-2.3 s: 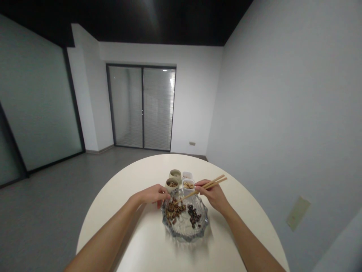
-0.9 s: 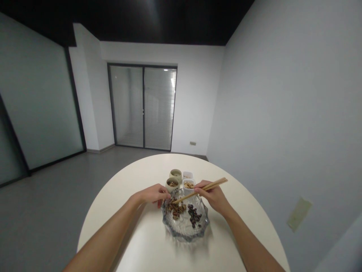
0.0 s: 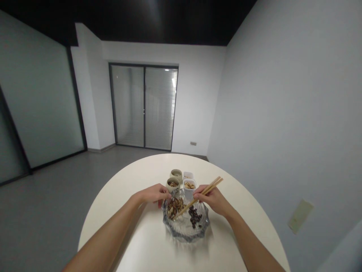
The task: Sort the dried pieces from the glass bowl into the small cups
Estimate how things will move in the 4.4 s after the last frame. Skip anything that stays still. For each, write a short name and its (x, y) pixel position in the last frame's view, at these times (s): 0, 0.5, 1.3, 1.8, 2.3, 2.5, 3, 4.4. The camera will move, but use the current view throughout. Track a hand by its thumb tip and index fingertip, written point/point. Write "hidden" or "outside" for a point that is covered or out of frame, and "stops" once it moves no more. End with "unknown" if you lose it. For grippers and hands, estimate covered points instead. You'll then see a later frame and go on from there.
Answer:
pair of wooden chopsticks: (199, 198) (201, 194) (202, 189) (200, 191) (202, 189) (205, 187) (205, 183) (213, 186)
right hand: (193, 194)/(194, 195) (195, 190)/(196, 191) (197, 185)/(197, 187) (193, 188)/(194, 190) (195, 186)/(195, 186) (198, 183)/(198, 183) (197, 179)/(196, 178) (206, 183)/(205, 185)

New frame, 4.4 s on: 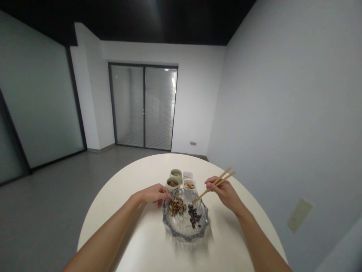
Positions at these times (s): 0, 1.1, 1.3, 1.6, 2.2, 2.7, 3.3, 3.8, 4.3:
pair of wooden chopsticks: (213, 187) (211, 191) (212, 191) (212, 190) (216, 179) (197, 170) (203, 174) (210, 186) (209, 189)
right hand: (207, 183)/(205, 186) (203, 189)/(202, 190) (203, 189)/(201, 188) (203, 190)/(201, 189) (205, 176)/(204, 176) (191, 168)/(190, 168) (197, 171)/(195, 171) (204, 183)/(204, 185) (203, 186)/(202, 189)

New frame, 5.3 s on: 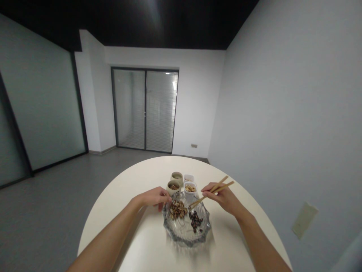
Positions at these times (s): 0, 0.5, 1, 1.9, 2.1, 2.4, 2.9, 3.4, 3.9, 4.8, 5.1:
pair of wooden chopsticks: (211, 193) (212, 192) (213, 182) (201, 174) (204, 175) (217, 183) (213, 191) (212, 194) (212, 194) (208, 174) (200, 169)
right hand: (203, 192)/(202, 193) (203, 191)/(203, 192) (204, 180)/(203, 181) (195, 171)/(194, 172) (198, 172)/(198, 173) (208, 178)/(208, 184) (207, 185)/(208, 190) (206, 189)/(205, 193) (206, 189)/(206, 193) (202, 170)/(200, 171) (195, 165)/(193, 166)

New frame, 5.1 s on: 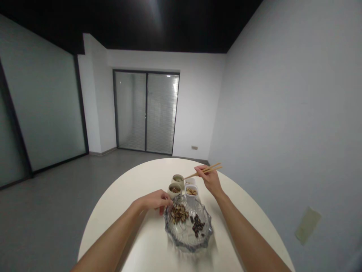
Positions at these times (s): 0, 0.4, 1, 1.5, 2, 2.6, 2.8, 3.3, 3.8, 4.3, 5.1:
pair of wooden chopsticks: (202, 172) (200, 173) (206, 178) (212, 194) (209, 208) (201, 208) (200, 207) (202, 204) (205, 199) (207, 191) (210, 192)
right hand: (196, 168)/(195, 169) (193, 170)/(192, 172) (199, 175)/(198, 176) (204, 191)/(204, 195) (197, 206)/(207, 215) (190, 206)/(195, 212) (190, 204)/(195, 212) (193, 199)/(200, 209) (197, 193)/(202, 203) (198, 185)/(201, 196) (202, 185)/(201, 195)

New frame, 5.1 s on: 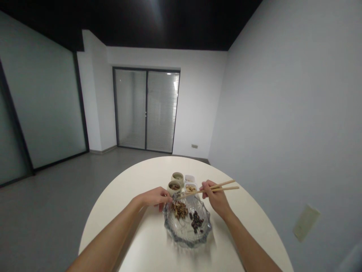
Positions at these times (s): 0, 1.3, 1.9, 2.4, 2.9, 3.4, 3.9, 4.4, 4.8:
pair of wooden chopsticks: (209, 190) (199, 197) (202, 195) (207, 189) (201, 190) (203, 195) (198, 199) stops
right hand: (202, 182)/(200, 192) (193, 190)/(194, 200) (197, 188)/(196, 198) (201, 182)/(197, 189) (194, 185)/(193, 193) (199, 186)/(196, 196) (192, 193)/(192, 203) stops

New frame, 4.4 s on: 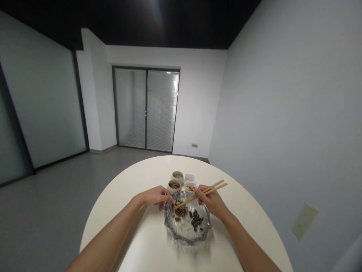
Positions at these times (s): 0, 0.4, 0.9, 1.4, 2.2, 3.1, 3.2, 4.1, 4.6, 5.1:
pair of wooden chopsticks: (201, 195) (199, 196) (201, 194) (204, 192) (200, 186) (211, 190) (210, 193) (200, 199) (201, 199) (203, 198)
right hand: (195, 189)/(194, 198) (193, 190)/(193, 199) (195, 188)/(194, 197) (200, 184)/(197, 193) (192, 180)/(190, 187) (207, 181)/(203, 192) (206, 183)/(203, 196) (194, 194)/(195, 204) (196, 192)/(195, 202) (197, 191)/(196, 202)

